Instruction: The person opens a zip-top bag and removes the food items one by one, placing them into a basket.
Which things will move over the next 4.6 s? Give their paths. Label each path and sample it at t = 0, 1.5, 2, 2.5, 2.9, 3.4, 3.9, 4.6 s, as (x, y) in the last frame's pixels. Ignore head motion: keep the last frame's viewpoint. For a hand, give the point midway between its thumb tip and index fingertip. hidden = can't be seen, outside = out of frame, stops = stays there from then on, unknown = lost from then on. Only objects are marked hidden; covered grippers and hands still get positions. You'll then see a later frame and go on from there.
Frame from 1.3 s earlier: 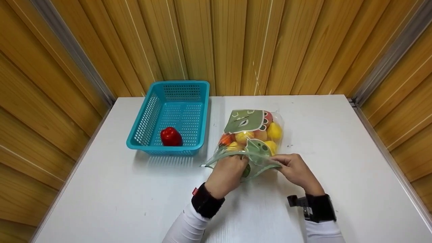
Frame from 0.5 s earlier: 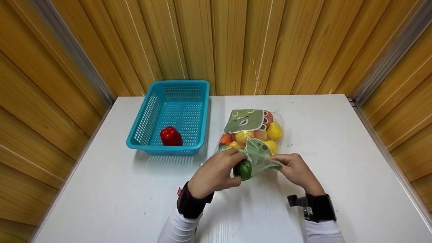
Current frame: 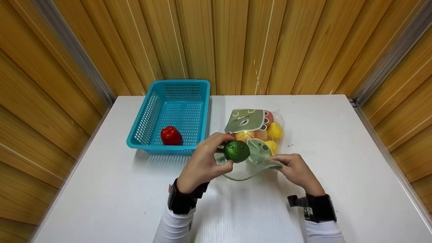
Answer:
green lime: (236, 151) (190, 135) (194, 140) (194, 140) (190, 140) stops
left hand: (238, 154) (193, 134) (195, 144) (196, 143) (197, 140) (223, 146) (246, 170) (234, 157)

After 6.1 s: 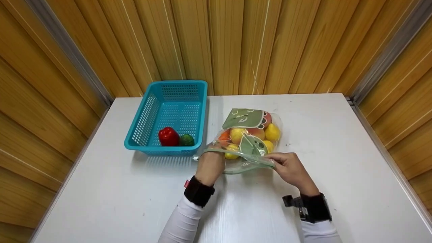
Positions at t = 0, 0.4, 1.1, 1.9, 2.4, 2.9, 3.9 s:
orange carrot with green top: (223, 138) (223, 143) (222, 148) (220, 150) (221, 149) (221, 146) (200, 131)
left hand: (225, 154) (226, 155) (229, 156) (222, 147) (221, 144) (220, 142) (177, 127)

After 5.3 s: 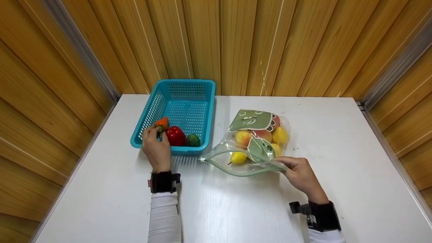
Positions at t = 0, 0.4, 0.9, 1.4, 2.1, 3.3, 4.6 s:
left hand: (166, 131) (169, 135) (182, 133) (219, 140) (254, 170) (248, 158) (242, 165)

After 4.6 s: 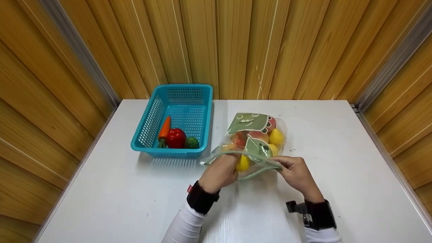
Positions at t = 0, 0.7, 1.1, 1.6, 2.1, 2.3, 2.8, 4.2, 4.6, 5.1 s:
yellow lemon: (242, 163) (238, 165) (238, 165) (240, 161) (233, 149) (226, 141) (203, 128) (156, 133) (157, 138) (155, 141)
left hand: (240, 165) (240, 169) (241, 168) (243, 165) (236, 154) (228, 146) (206, 133) (158, 136) (159, 138) (164, 134)

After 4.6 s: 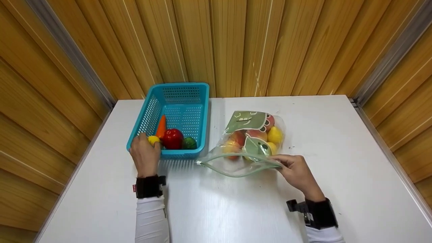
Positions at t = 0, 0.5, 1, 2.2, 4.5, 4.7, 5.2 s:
red-yellow peach: (231, 150) (231, 150) (231, 150) (231, 150) (234, 161) (236, 164) (237, 170)
left hand: (155, 140) (161, 135) (189, 135) (242, 163) (244, 161) (246, 163) (246, 171)

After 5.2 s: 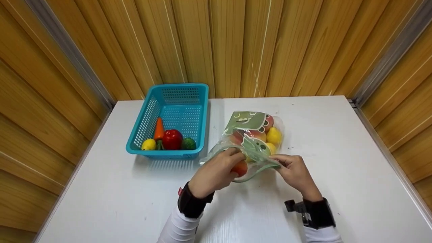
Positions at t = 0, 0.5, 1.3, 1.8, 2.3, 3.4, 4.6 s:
red-yellow peach: (238, 168) (242, 163) (201, 126) (193, 133) (194, 132) (169, 111) (169, 111)
left hand: (247, 170) (249, 166) (205, 125) (197, 132) (197, 132) (211, 136) (250, 158)

